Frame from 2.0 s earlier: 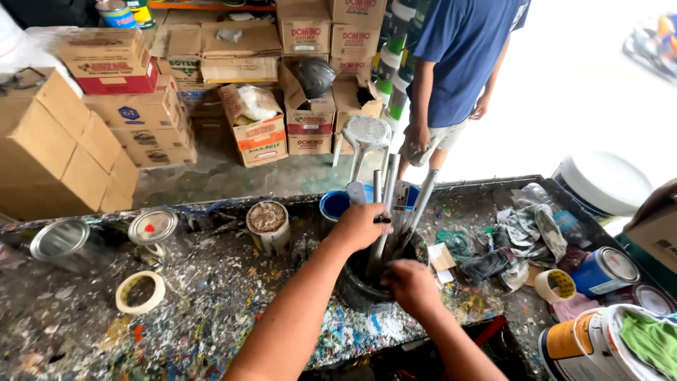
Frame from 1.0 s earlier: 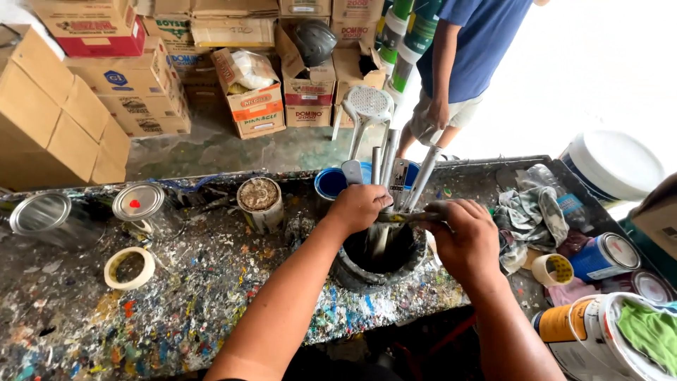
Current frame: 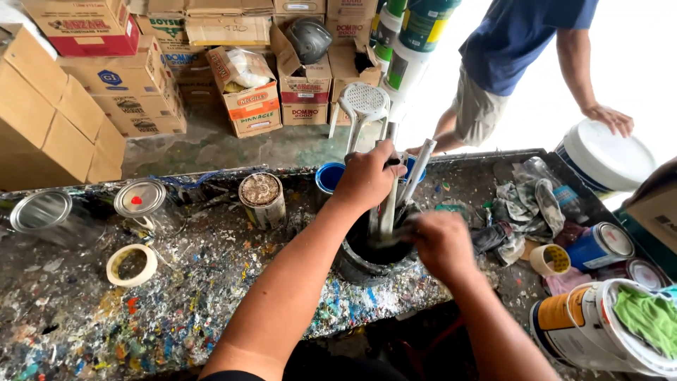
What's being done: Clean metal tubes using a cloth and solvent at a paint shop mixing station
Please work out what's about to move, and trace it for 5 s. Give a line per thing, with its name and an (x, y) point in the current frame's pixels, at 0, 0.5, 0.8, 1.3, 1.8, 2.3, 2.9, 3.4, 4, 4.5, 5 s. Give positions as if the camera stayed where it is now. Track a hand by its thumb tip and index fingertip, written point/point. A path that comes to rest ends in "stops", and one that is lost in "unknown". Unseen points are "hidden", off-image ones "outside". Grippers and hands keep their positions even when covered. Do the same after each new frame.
metal stirring tube with flattened end: (388, 206) (395, 208) (393, 202) (389, 214) (388, 226) (376, 223) (380, 216) (373, 227) (376, 218) (383, 222) (389, 208)
paint-stained cleaning brush: (400, 235) (395, 246) (404, 231) (423, 195) (394, 253) (390, 251) (393, 238) (412, 209) (397, 236) (398, 245) (424, 217)
left hand: (408, 169)/(396, 160) (419, 168)/(409, 157) (416, 166)/(405, 156) (409, 176)/(403, 168) (401, 200)/(398, 189) (403, 194)/(390, 177) (400, 194)/(387, 194) (398, 194)/(391, 195) (398, 194)/(394, 193) (408, 194)/(403, 181) (411, 182)/(393, 174)
right hand: (405, 234)/(408, 223) (400, 241)/(400, 242) (411, 230)/(412, 227) (431, 203)/(437, 201) (391, 253)/(392, 238) (388, 256)/(390, 244) (402, 237)/(407, 227) (419, 221)/(426, 215) (402, 236)/(403, 231) (398, 244)/(401, 233) (430, 219)/(432, 209)

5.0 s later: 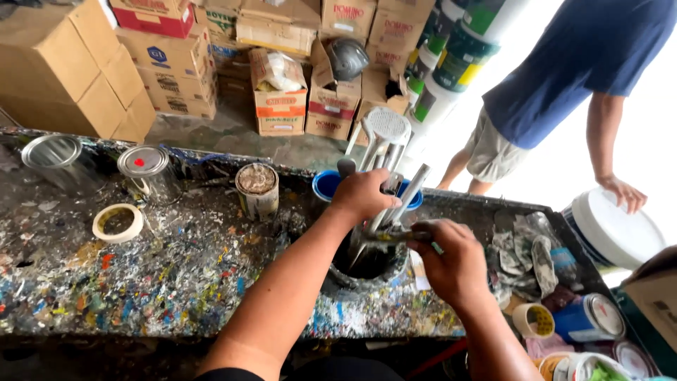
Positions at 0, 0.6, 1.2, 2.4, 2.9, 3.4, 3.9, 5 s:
paint-stained cleaning brush: (402, 236) (393, 229) (383, 233) (379, 252) (386, 239) (391, 230) (399, 223) (382, 239)
left hand: (400, 201)/(385, 190) (396, 186)/(389, 176) (392, 202)/(393, 191) (395, 193)/(397, 184) (394, 196)/(394, 184) (392, 196)/(393, 186) (395, 199)/(393, 191) (393, 178)/(390, 167)
right hand: (408, 240)/(411, 229) (397, 237)/(405, 228) (387, 242)/(393, 235) (383, 254)/(387, 246) (403, 239)/(402, 244) (402, 235)/(397, 227) (398, 232)/(403, 222) (393, 239)/(397, 233)

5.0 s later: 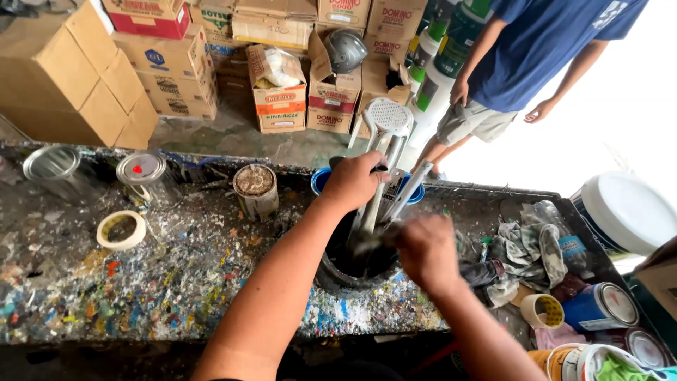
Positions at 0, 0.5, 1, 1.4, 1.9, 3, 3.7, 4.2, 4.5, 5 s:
paint-stained cleaning brush: (381, 239) (368, 267) (375, 273) (374, 261) (393, 227) (405, 239) (405, 231) (395, 239) (403, 237) (378, 261)
left hand: (390, 177)/(387, 167) (395, 185)/(390, 176) (394, 192)/(389, 183) (386, 182)/(385, 173) (381, 187)/(379, 178) (383, 175)/(380, 163) (385, 180)/(381, 167) stops
right hand: (392, 239)/(396, 233) (380, 263)/(377, 259) (370, 261)/(376, 261) (375, 253)/(380, 244) (394, 228)/(398, 219) (398, 242)/(395, 240) (400, 240)/(397, 239) (392, 239)/(394, 235) (402, 236)/(401, 235) (380, 255)/(381, 248)

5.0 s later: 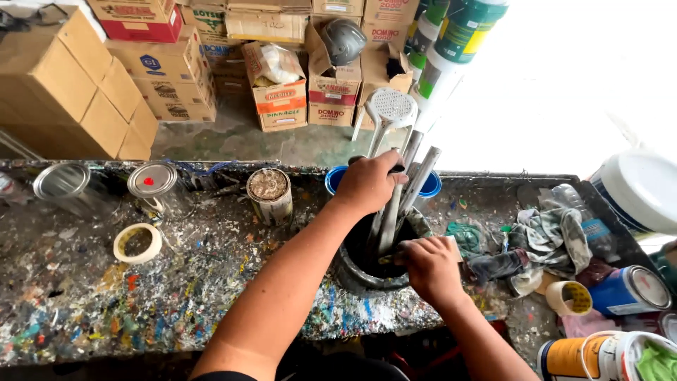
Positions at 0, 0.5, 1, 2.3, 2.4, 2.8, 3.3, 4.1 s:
metal stirring tube with flattened end: (390, 214) (390, 216) (379, 223) (317, 263) (317, 265) (338, 286) (353, 300) (248, 356)
paint-stained cleaning brush: (396, 256) (379, 266) (398, 241) (299, 254) stops
dark gray wiping cloth: (496, 265) (496, 265) (496, 265) (496, 265) (496, 265) (496, 265) (498, 324) outside
left hand: (406, 178)/(402, 166) (400, 186)/(398, 169) (384, 208)/(378, 194) (275, 280)/(265, 268) (273, 286)/(263, 272) (319, 336)/(296, 337) (337, 359)/(321, 361) outside
right hand: (405, 254)/(406, 246) (386, 272)/(395, 263) (408, 244)/(415, 233) (452, 286)/(456, 277) (464, 286)/(466, 281) unknown

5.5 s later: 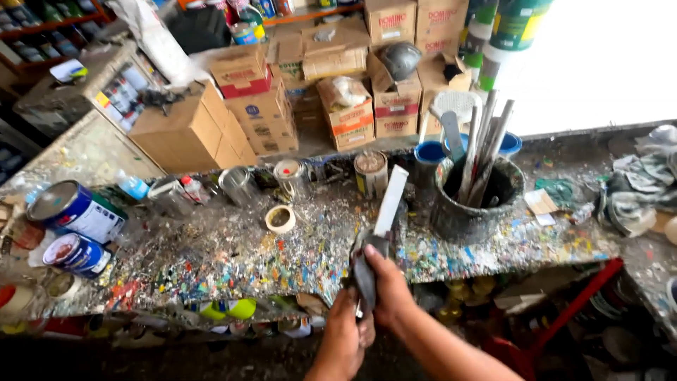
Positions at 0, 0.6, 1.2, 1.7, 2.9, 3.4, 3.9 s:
metal stirring tube with flattened end: (381, 228) (356, 260) (363, 268) (394, 213) (507, 273) (554, 249) (559, 254)
dark gray wiping cloth: (365, 270) (388, 313) (377, 290) (392, 212) (570, 210) (547, 212) (537, 214)
left hand: (357, 293)/(363, 307) (316, 194)/(340, 202) (334, 183)/(352, 200) (384, 282)/(382, 298) (469, 321)/(445, 313) (518, 296)/(493, 292) (488, 206)/(505, 227)
right hand: (379, 240)/(372, 250) (383, 305)/(372, 316) (353, 268)/(354, 272) (388, 199)/(384, 209) (578, 187)/(567, 197) (589, 196)/(567, 213) outside/(639, 284)

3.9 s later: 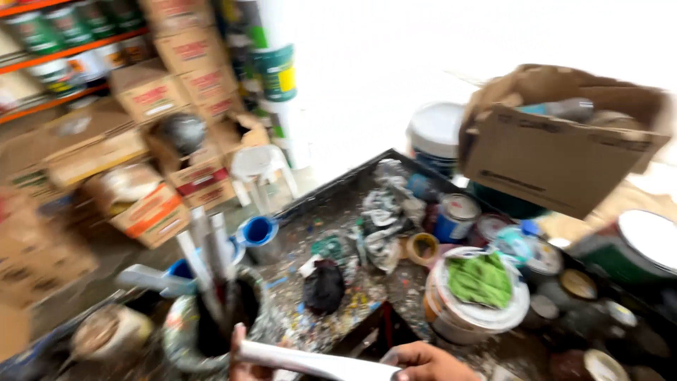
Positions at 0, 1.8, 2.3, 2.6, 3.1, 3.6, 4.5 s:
bunch of metal tubes: (212, 265) (212, 265) (212, 265) (212, 265) (212, 265) (197, 257) (194, 261)
flat gray spatula: (157, 280) (157, 280) (157, 280) (157, 280) (157, 280) (154, 278) (147, 255)
right hand: (397, 377)/(379, 372) outside/(448, 372) unknown

